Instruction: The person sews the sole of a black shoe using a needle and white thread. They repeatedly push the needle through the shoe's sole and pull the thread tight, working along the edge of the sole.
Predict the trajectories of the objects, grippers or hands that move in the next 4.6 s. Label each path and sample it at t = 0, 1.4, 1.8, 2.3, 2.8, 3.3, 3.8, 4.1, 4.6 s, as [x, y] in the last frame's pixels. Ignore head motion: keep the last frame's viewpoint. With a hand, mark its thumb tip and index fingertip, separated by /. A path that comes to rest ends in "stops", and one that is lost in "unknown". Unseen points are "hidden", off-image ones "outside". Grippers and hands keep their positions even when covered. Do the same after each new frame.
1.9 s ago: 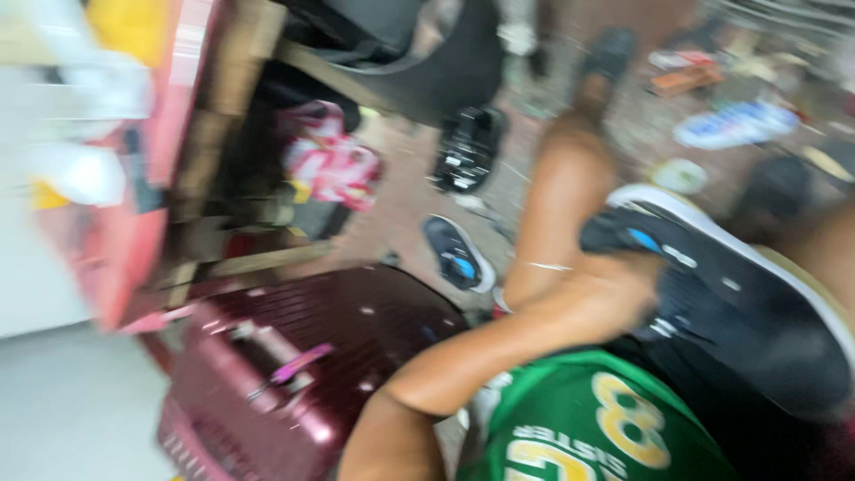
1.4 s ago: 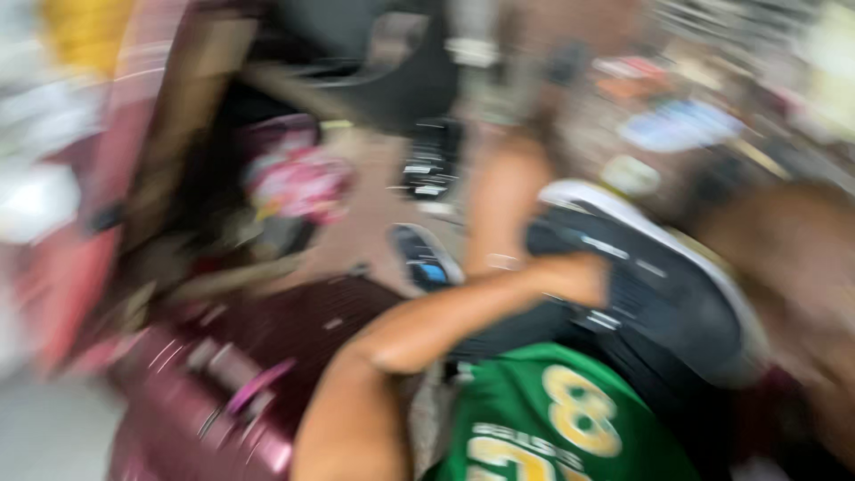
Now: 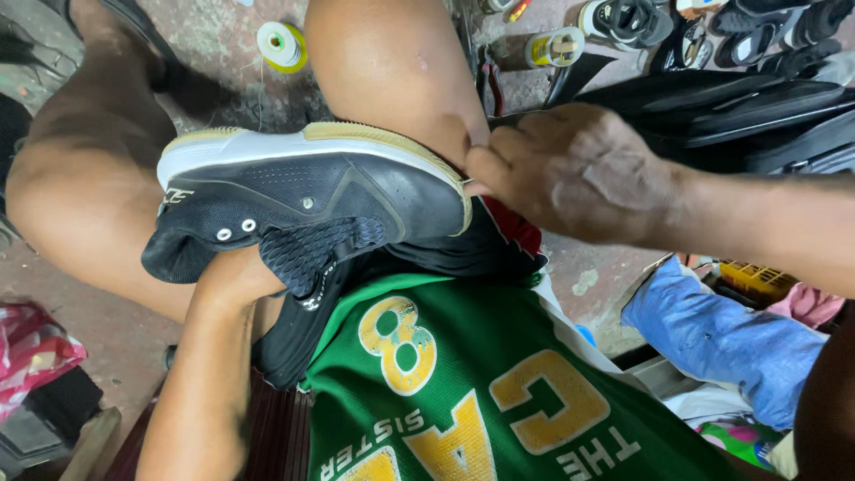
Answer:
black sneaker with white and tan sole: [305, 200] [335, 192] [335, 192] [322, 190] [336, 189] [352, 177] [360, 170] [353, 173] [349, 177]
wooden-handled sewing awl: [473, 180] hidden hidden [537, 155] [533, 129] [556, 122] [547, 140] stops
white thread: [465, 180] [489, 159] [484, 217] [479, 171] [492, 170] [509, 157] [500, 155] [508, 160] [510, 156]
left hand: [310, 241]/[320, 234] [451, 235]/[443, 201] [380, 216]/[387, 190] [475, 183]/[470, 166] [472, 179]/[469, 170] [477, 170]/[485, 158] [487, 156]/[489, 144] stops
right hand: [488, 184]/[495, 163] [532, 188]/[598, 167] [494, 195]/[488, 183] [491, 163]/[501, 164] [513, 152]/[514, 179] [530, 144]/[521, 159] [500, 161]/[501, 154] [506, 158]/[503, 156] [509, 155]/[502, 156]

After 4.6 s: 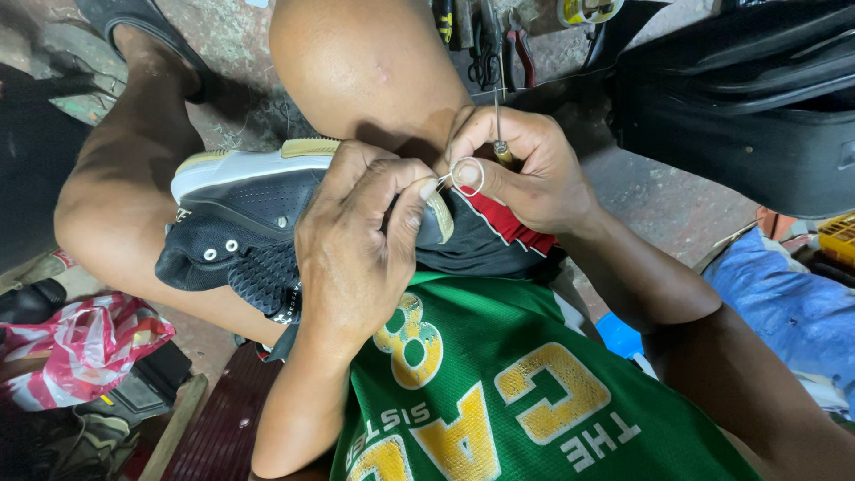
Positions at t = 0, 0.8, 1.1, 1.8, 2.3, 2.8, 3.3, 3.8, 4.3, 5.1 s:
black sneaker with white and tan sole: [281, 218] [282, 219] [286, 222] [278, 230] [282, 232] [294, 220] [297, 218] [297, 214] [306, 217] [307, 223]
wooden-handled sewing awl: [501, 144] [559, 163] hidden hidden hidden [547, 188] [466, 199] [450, 190] [454, 203] [511, 215]
white thread: [457, 175] [465, 204] [453, 196] [487, 131] [459, 232] [509, 190] [195, 277] [242, 275] [201, 297] [458, 208]
left hand: [426, 183]/[424, 172] [450, 228]/[436, 140] [476, 246]/[418, 119] [495, 272]/[394, 123] [494, 258]/[392, 109] [229, 290]/[234, 281] [148, 324]/[150, 356] [98, 334]/[98, 347] [286, 262]/[259, 229] [279, 245]/[267, 214]
right hand: [458, 173]/[458, 171] [501, 200]/[509, 199] [435, 215]/[438, 188] [708, 79]/[726, 62] [515, 211]/[493, 183] [522, 208]/[509, 153] [415, 236]/[419, 175] [411, 231]/[410, 170] [409, 244]/[407, 176] [457, 227]/[480, 221]

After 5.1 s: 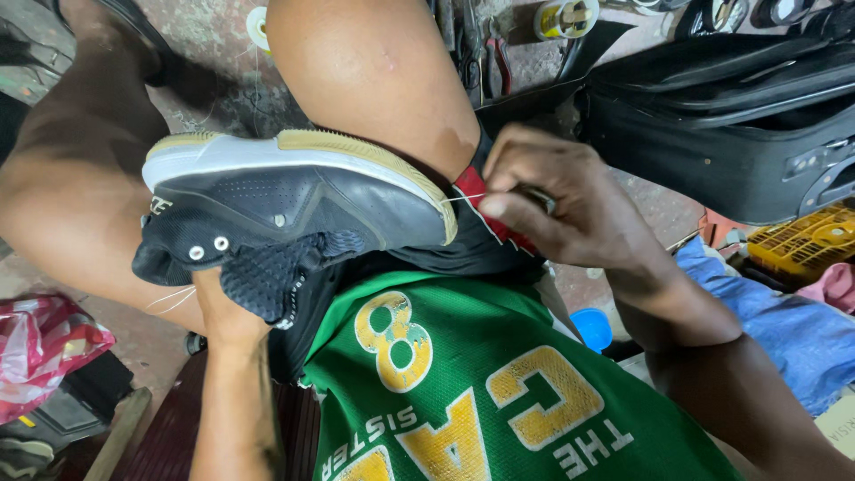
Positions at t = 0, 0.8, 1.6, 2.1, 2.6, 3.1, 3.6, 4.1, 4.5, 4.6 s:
wooden-handled sewing awl: [537, 199] [359, 185] [338, 126] [408, 177] [466, 220] [464, 217] hidden hidden hidden hidden
white thread: [465, 198] [167, 296] [165, 309] [178, 296] stops
left hand: [272, 233]/[257, 199] [311, 237]/[287, 199] [286, 240]/[271, 203] [244, 292]/[230, 206] [290, 288]/[277, 202] [294, 290]/[278, 206] [313, 282]/[301, 200] [349, 272]/[341, 212] [398, 244]/[384, 206] [403, 240]/[392, 213]
right hand: [483, 210]/[502, 206] [350, 186]/[379, 189] [318, 141]/[355, 147] [555, 132]/[527, 128] [504, 232]/[467, 208] [505, 230]/[465, 202] [521, 245]/[460, 197] [520, 226]/[467, 202] [488, 216]/[464, 205] [486, 221]/[463, 208]

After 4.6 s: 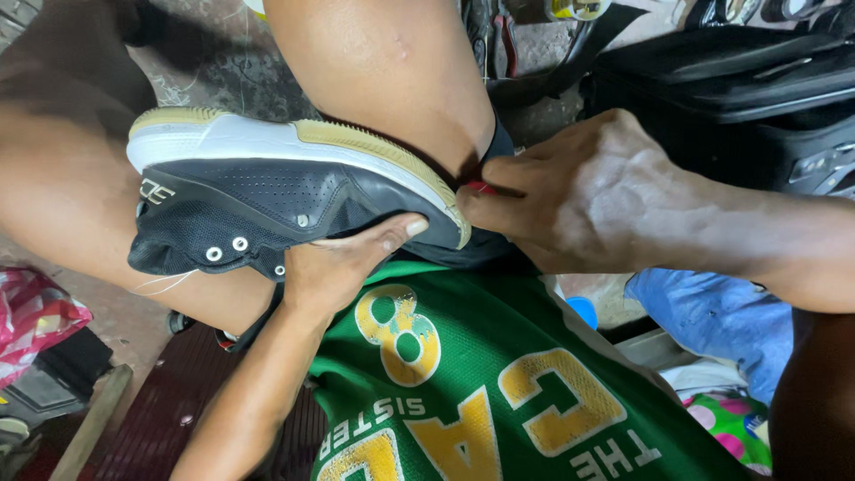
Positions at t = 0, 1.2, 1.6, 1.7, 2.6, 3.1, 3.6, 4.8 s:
black sneaker with white and tan sole: [297, 200] [231, 218] [237, 204] [244, 207] [312, 184] [304, 191] [301, 197] [311, 192]
wooden-handled sewing awl: hidden [522, 184] [522, 184] [522, 184] [460, 217] hidden hidden hidden
white thread: [167, 283] [224, 287] [233, 298] [211, 320] [189, 281] [171, 288] [163, 297] [174, 282]
left hand: [409, 229]/[399, 200] [198, 341]/[161, 330] [212, 321]/[208, 327] [180, 335]/[196, 337] [319, 223]/[317, 186] [329, 222]/[328, 175] [338, 220]/[337, 161] [314, 230]/[318, 199]
right hand: [503, 215]/[481, 200] [366, 357]/[304, 287] [320, 287]/[278, 267] [320, 287]/[283, 267] [500, 210]/[496, 188] [479, 216]/[466, 210] [477, 213]/[471, 214] [492, 216]/[481, 195]

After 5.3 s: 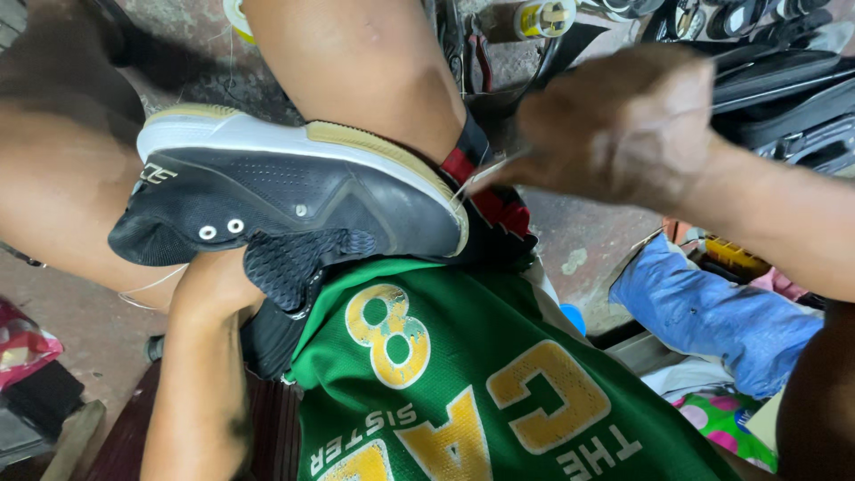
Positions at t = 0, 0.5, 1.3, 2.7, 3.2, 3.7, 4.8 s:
wooden-handled sewing awl: hidden hidden [574, 177] hidden [509, 224] [622, 199] [478, 198]
white thread: [481, 176] [474, 191] [505, 212] [552, 118] [485, 244] [532, 198] [168, 293]
left hand: [285, 242]/[287, 217] [308, 284]/[286, 259] [455, 233]/[477, 139] [534, 284]/[446, 104] [531, 276]/[447, 102] [204, 277]/[213, 259] [280, 257]/[278, 234]
right hand: [494, 196]/[576, 138] [523, 193]/[607, 146] [514, 221]/[525, 208] unknown

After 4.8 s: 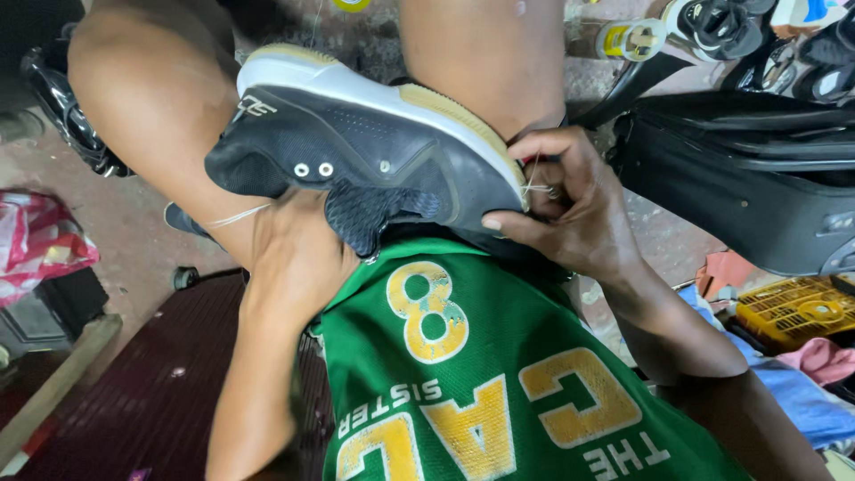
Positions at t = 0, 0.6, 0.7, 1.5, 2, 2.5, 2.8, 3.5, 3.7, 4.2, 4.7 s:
black sneaker with white and tan sole: [374, 158] [359, 167] [360, 166] [365, 177] [356, 166] [362, 179] [363, 178] [365, 178] [364, 176] [375, 183] [356, 183]
wooden-handled sewing awl: [550, 191] [526, 204] [521, 207] [486, 226] [440, 202] [477, 219] [497, 228] [536, 246] [534, 247] hidden hidden
white thread: [240, 215] [561, 183] stops
left hand: [342, 208]/[344, 187] [343, 192]/[333, 152] [354, 185]/[342, 150] [372, 236]/[359, 189] [365, 224]/[356, 157] [303, 254]/[335, 172] [365, 260]/[372, 173] [375, 253]/[382, 171] [373, 255]/[379, 170] [392, 269]/[403, 189] [395, 263]/[407, 223]
right hand: [489, 222]/[516, 155] [540, 270]/[553, 152] [520, 269]/[531, 156] [474, 225]/[499, 231] [443, 186]/[459, 189] [629, 122]/[591, 134] [589, 228]/[571, 211] [559, 258]/[531, 227] [562, 262]/[530, 230] [574, 276]/[540, 235] [554, 265]/[535, 246]

